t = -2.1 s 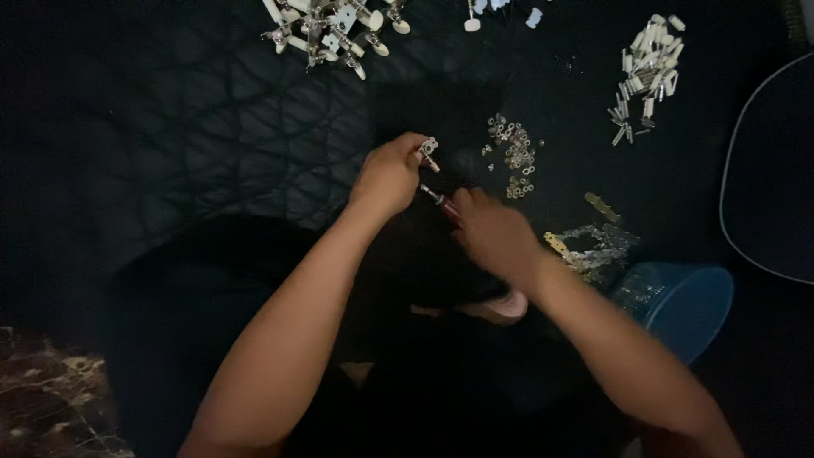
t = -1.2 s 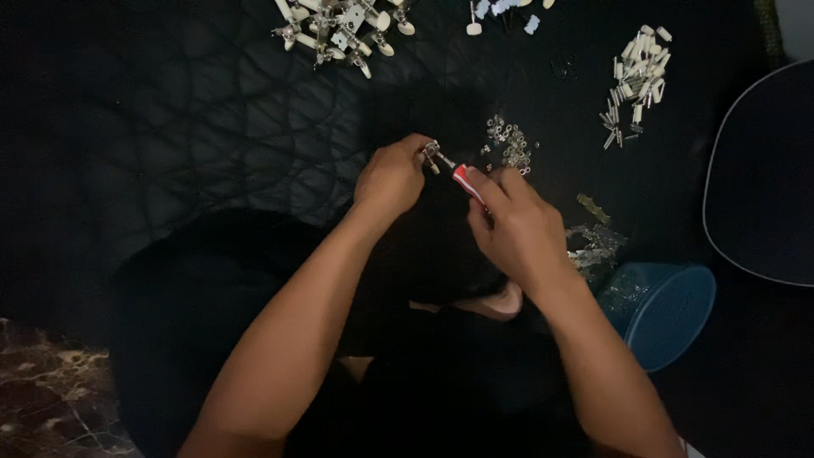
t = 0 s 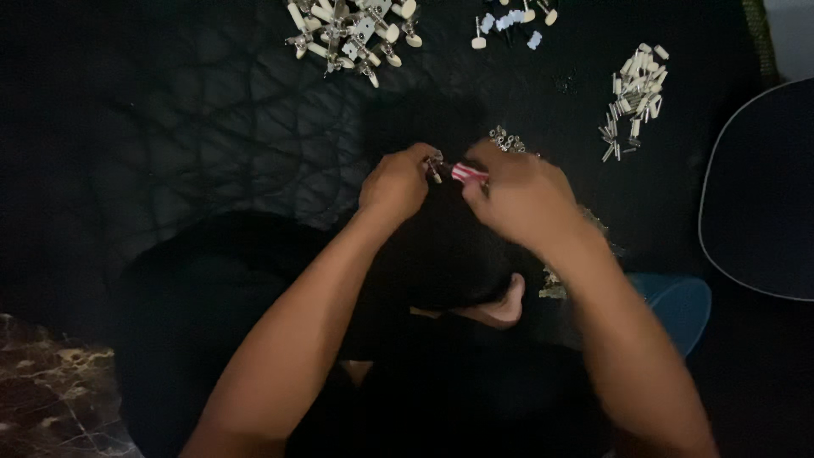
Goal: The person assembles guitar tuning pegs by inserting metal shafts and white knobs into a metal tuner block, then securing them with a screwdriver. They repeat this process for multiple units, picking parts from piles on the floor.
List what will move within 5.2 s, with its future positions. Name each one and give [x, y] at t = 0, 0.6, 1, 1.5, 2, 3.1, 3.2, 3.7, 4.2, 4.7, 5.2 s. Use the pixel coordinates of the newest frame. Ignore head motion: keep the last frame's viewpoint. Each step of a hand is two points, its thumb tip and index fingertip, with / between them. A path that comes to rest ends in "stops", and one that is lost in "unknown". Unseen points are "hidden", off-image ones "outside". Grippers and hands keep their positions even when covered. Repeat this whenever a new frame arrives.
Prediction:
flag-patterned screwdriver: [468, 173] [458, 166] [448, 172] [455, 161] [470, 161] [461, 165] [469, 168] [460, 164] [467, 161] [468, 155] [466, 162]
right hand: [473, 179]/[474, 163] [474, 181]/[481, 158] [463, 173]/[477, 174] [463, 172]/[475, 149] [478, 183]/[493, 147] [471, 160]/[486, 161] [459, 183]/[477, 145] [472, 147]/[487, 155] [476, 168]/[486, 148] [460, 168]/[480, 125] [454, 166]/[486, 163]

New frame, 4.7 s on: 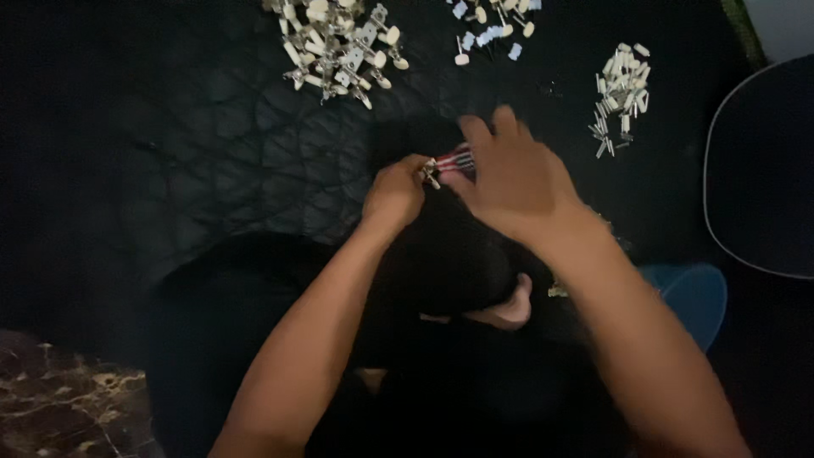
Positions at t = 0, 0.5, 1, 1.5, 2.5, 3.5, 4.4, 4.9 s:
flag-patterned screwdriver: [455, 159] [457, 165] [450, 161] [445, 168] [448, 166] hidden [475, 255] [475, 255]
metal tuner plate assembly: [430, 170] [428, 171] [428, 169] [428, 169] [426, 170] [425, 172] [461, 166] [493, 187]
left hand: [419, 176]/[431, 165] [415, 176]/[432, 167] [418, 175]/[431, 164] [416, 174]/[427, 164] [416, 176]/[431, 166] [413, 176]/[428, 164] [448, 180]/[461, 151] [477, 196]/[476, 190]
right hand: [451, 172]/[467, 132] [444, 170]/[475, 165] [454, 165]/[468, 156] [451, 165]/[463, 163] [454, 169]/[466, 164] [452, 182]/[459, 184] [491, 213]/[509, 179] [491, 202]/[495, 196]

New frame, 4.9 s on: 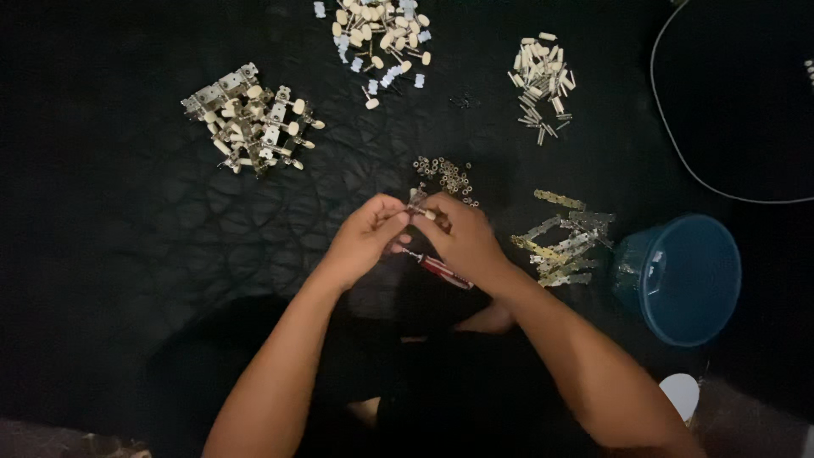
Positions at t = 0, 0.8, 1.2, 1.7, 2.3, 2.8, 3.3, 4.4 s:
metal tuner plate assembly: [416, 206] [339, 161] [342, 161] [361, 156] [413, 201] [419, 208] [421, 210] [426, 227]
tuning peg with cream knob: [424, 56] [424, 56] [425, 65] [414, 129] [416, 220] [414, 230] [416, 230] hidden
left hand: [404, 219]/[406, 213] [334, 186]/[347, 181] [337, 187]/[348, 181] [348, 182]/[362, 171] [382, 214]/[402, 204] [380, 216]/[405, 209] [381, 218]/[409, 209] [405, 234]/[412, 219]
right hand: [414, 220]/[421, 214] [426, 91]/[423, 73] [425, 74]/[427, 60] [422, 137]/[421, 133] [424, 218]/[426, 210] [418, 226]/[426, 222] [421, 226]/[430, 220] [406, 237]/[416, 226]

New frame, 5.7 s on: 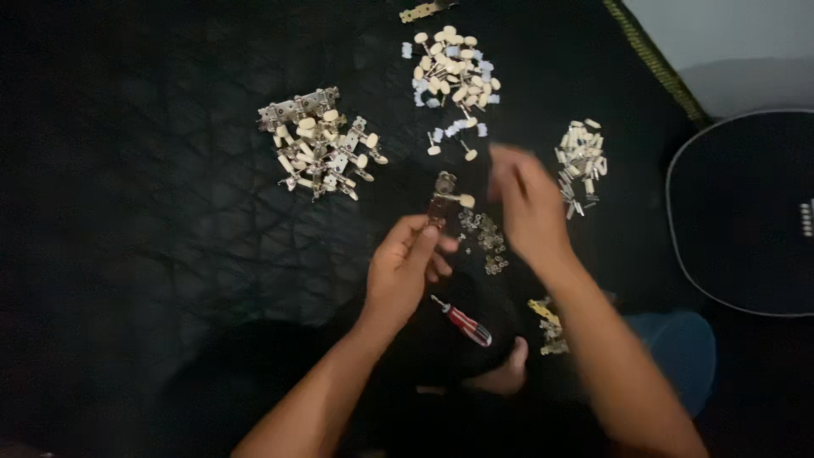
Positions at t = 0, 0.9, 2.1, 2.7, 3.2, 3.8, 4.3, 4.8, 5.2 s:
metal tuner plate assembly: [440, 204] [515, 300] [499, 263] [505, 284] [504, 296] [504, 291] [436, 218] [422, 205] [426, 200]
tuning peg with cream knob: hidden [499, 301] hidden [483, 287] [478, 304] [481, 299] [481, 235] hidden hidden
left hand: [429, 229]/[443, 226] [499, 311]/[503, 300] [473, 276]/[495, 265] [491, 292]/[491, 280] [476, 304]/[487, 294] [475, 299]/[482, 291] [424, 247]/[432, 243] [413, 233]/[427, 236] [413, 226]/[429, 228]
right hand: [498, 169]/[490, 154] [496, 307]/[503, 301] [483, 282]/[487, 275] [484, 290]/[489, 279] [482, 305]/[486, 304] [483, 295]/[487, 305] [487, 239]/[495, 231] [460, 93]/[461, 88] [480, 94]/[480, 107]

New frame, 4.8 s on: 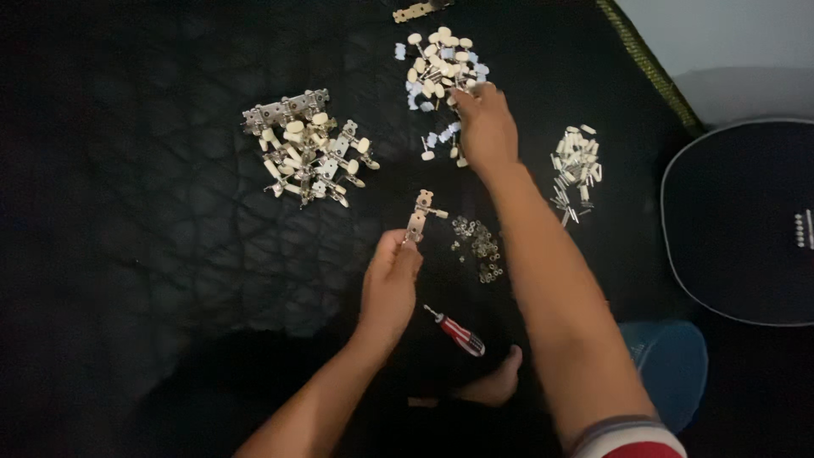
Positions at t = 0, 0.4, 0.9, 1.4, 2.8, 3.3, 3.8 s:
metal tuner plate assembly: [418, 218] [422, 212] [483, 271] [509, 299] [499, 295] [507, 299] [461, 244]
tuning peg with cream knob: hidden hidden [504, 310] [501, 317] [486, 310] [491, 315] [471, 276]
left hand: [409, 246]/[423, 249] [409, 239]/[425, 241] [454, 283]/[470, 276] [483, 313]/[495, 304] [475, 306]/[498, 298] [480, 311]/[508, 300] [441, 269]/[456, 260]
right hand: [459, 101]/[459, 95] [478, 102]/[479, 115] [507, 308]/[512, 290] [501, 311]/[509, 301] [483, 308]/[493, 298] [484, 316]/[497, 307] [466, 283]/[475, 270]

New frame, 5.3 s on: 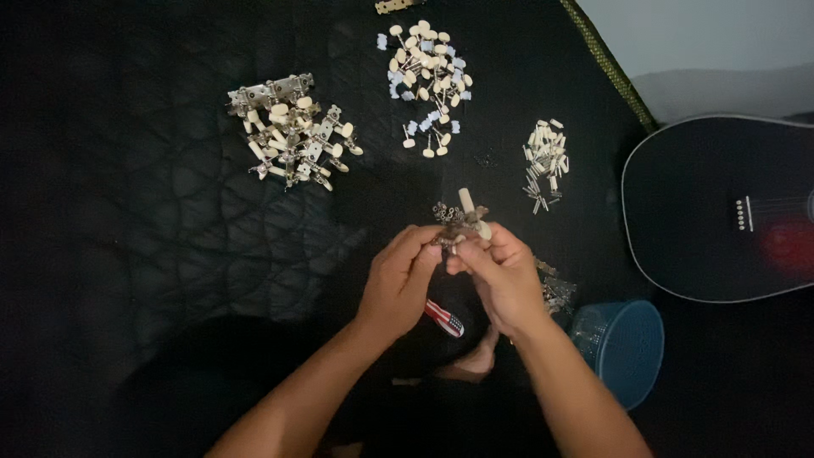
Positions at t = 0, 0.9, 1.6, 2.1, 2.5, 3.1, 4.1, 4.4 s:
metal tuner plate assembly: [459, 230] [470, 257] [469, 268] [461, 247] [463, 245] [469, 260] [456, 260] [446, 235]
tuning peg with cream knob: [455, 247] [452, 268] [457, 275] [458, 267] [462, 264] [459, 270] [439, 270] [442, 255]
left hand: [433, 239]/[454, 228] [456, 269]/[465, 254] [456, 275]/[469, 258] [433, 265]/[466, 247] [433, 260]/[467, 254] [443, 260]/[471, 247] [437, 264]/[457, 240] [424, 259]/[438, 223]
right hand: [459, 246]/[463, 237] [453, 265]/[451, 257] [451, 285]/[462, 272] [456, 280]/[466, 269] [466, 274]/[478, 265] [462, 273]/[474, 272] [441, 274]/[444, 267] [446, 255]/[445, 252]

